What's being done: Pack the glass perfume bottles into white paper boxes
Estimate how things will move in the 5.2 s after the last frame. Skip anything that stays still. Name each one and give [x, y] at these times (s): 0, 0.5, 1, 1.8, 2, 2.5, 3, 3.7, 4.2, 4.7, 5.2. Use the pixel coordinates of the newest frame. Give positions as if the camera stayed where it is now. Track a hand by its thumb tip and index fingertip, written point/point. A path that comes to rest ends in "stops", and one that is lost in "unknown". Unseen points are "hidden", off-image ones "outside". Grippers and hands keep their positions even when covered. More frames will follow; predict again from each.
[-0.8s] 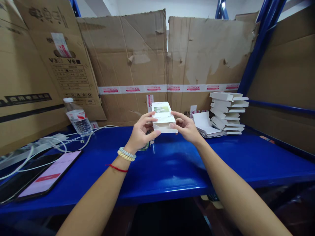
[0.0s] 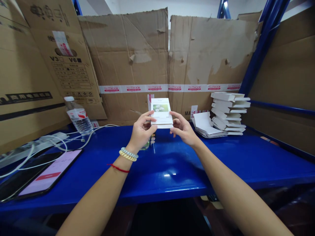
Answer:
white paper box with green picture: [161, 113] [162, 112] [162, 112] [174, 110] [179, 117] [180, 122] [181, 122] [180, 123] stops
left hand: [158, 126]/[155, 122] [162, 128]/[159, 123] [161, 128]/[157, 125] [152, 124]/[148, 112] [137, 120]/[135, 117] [138, 123]/[138, 122] [142, 127]/[142, 128] [144, 133]/[140, 135] [140, 144]/[137, 138] stops
right hand: [170, 130]/[169, 113] [174, 127]/[171, 111] [172, 125]/[170, 112] [176, 122]/[178, 118] [181, 128]/[184, 124] [181, 134]/[185, 128] [181, 131]/[187, 124] [183, 131]/[184, 127] [182, 132]/[184, 127] [182, 129]/[186, 122] [179, 126]/[179, 123]

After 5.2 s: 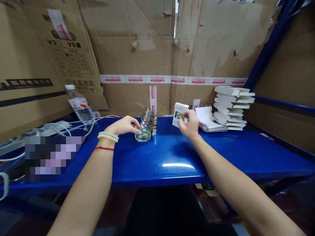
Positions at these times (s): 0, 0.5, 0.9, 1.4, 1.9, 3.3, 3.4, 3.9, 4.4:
round glass perfume bottle: [143, 135] [142, 136] [144, 137] [144, 137] [145, 138] [148, 140] [148, 139] [163, 139] [166, 139]
small metal spray pump with tube: [155, 132] [157, 135] [158, 134] [161, 134] [159, 135] hidden hidden [168, 129] [164, 131]
left hand: [142, 134]/[139, 130] [141, 135]/[138, 132] [143, 137]/[140, 132] [142, 140]/[138, 137] [142, 140]/[141, 137] [146, 143]/[143, 138] [145, 143]/[143, 138] [162, 141]/[159, 137] [165, 140]/[158, 139]
right hand: [180, 119]/[180, 116] [158, 141]/[154, 137] [159, 140]/[157, 135] [161, 138]/[159, 134] [160, 138]/[157, 135] [158, 140]/[157, 136] [158, 140]/[158, 140] [165, 122]/[163, 122] [163, 131]/[165, 128]

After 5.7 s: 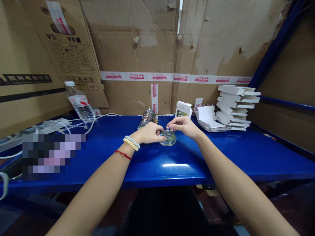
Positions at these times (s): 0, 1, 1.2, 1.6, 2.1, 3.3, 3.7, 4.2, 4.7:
round glass perfume bottle: [168, 138] [168, 137] [167, 137] [167, 136] [166, 137] [159, 145] [165, 140] stops
small metal spray pump with tube: [168, 129] [168, 127] [166, 129] hidden hidden [151, 156] [151, 156] [152, 154] [168, 136]
left hand: [166, 139]/[162, 137] [167, 138]/[162, 137] [167, 139]/[164, 137] [162, 138]/[165, 138] [161, 139]/[165, 138] [155, 148]/[155, 141] [163, 142]/[162, 137] [161, 143]/[159, 137] [166, 143]/[160, 138]
right hand: [168, 128]/[168, 127] [168, 128]/[167, 126] [169, 128]/[169, 130] [167, 133]/[168, 129] [167, 136]/[167, 132] [169, 136]/[166, 130] [179, 132]/[173, 123] [149, 153]/[155, 152] [171, 135]/[173, 133]

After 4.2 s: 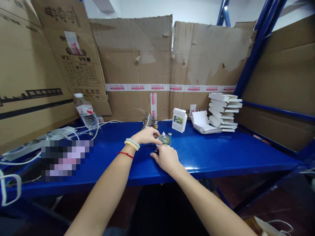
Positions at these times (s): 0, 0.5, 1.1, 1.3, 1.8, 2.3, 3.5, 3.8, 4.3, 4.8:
small metal spray pump with tube: [156, 151] [168, 135] [175, 134] [176, 134] [199, 144] [191, 153] [168, 137] stops
left hand: [162, 144]/[160, 140] [166, 144]/[161, 140] [158, 156]/[149, 151] [156, 151]/[148, 150] [167, 164]/[158, 151] [155, 162]/[155, 162] [170, 141]/[167, 139] stops
right hand: [152, 153]/[156, 152] [170, 137]/[171, 135] [174, 134]/[175, 134] [174, 134]/[175, 134] [189, 137]/[187, 137] [181, 144]/[180, 142] [169, 132]/[168, 132] [170, 132]/[169, 132] [169, 132]/[168, 131] [168, 138]/[167, 133]

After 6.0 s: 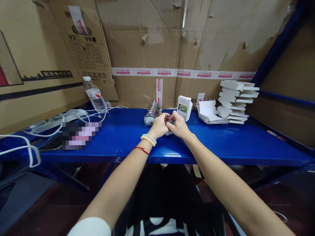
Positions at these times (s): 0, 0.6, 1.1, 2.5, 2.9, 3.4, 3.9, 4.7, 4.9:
round glass perfume bottle: [169, 128] [169, 127] [170, 127] [169, 129] [169, 129] [207, 129] [211, 123] [213, 127] [213, 127]
left hand: [170, 128]/[171, 118] [168, 127]/[170, 118] [170, 126]/[170, 116] [155, 111]/[159, 114] [158, 110]/[157, 110] [154, 107]/[156, 110] [165, 96]/[160, 98] [178, 105]/[176, 103] [178, 118]/[176, 104]
right hand: [169, 123]/[172, 121] [170, 123]/[172, 121] [171, 123]/[170, 120] [169, 125]/[169, 119] [167, 130]/[168, 117] [205, 128]/[209, 117] [208, 116]/[215, 105] [182, 109]/[187, 106] [180, 110]/[187, 109]

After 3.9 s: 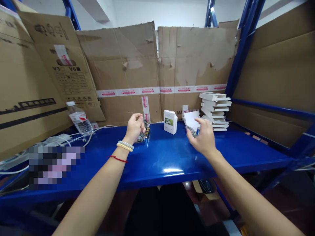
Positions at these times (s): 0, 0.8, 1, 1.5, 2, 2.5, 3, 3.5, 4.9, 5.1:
white paper box with green picture: [170, 122] [168, 125] [167, 125] [167, 119] [173, 131] [172, 135] [172, 142] [171, 146] [172, 137] [173, 137]
round glass perfume bottle: [193, 136] [197, 139] [197, 139] [197, 139] [197, 140] [175, 121] [177, 129] hidden hidden hidden
left hand: [146, 116]/[143, 117] [161, 121]/[160, 119] [163, 133]/[160, 120] [164, 131]/[161, 122] [167, 139]/[166, 121] [171, 136]/[167, 126] [173, 133]/[164, 123] [172, 134]/[166, 129] [167, 152]/[172, 138] [167, 154]/[169, 147]
right hand: [188, 129]/[193, 118] [167, 124]/[172, 120] [165, 125]/[171, 123] [163, 122]/[170, 125] [196, 138]/[196, 136] [178, 123]/[179, 116] [173, 127]/[174, 122] [175, 132]/[179, 127] [176, 140]/[183, 125] [176, 139]/[183, 126]

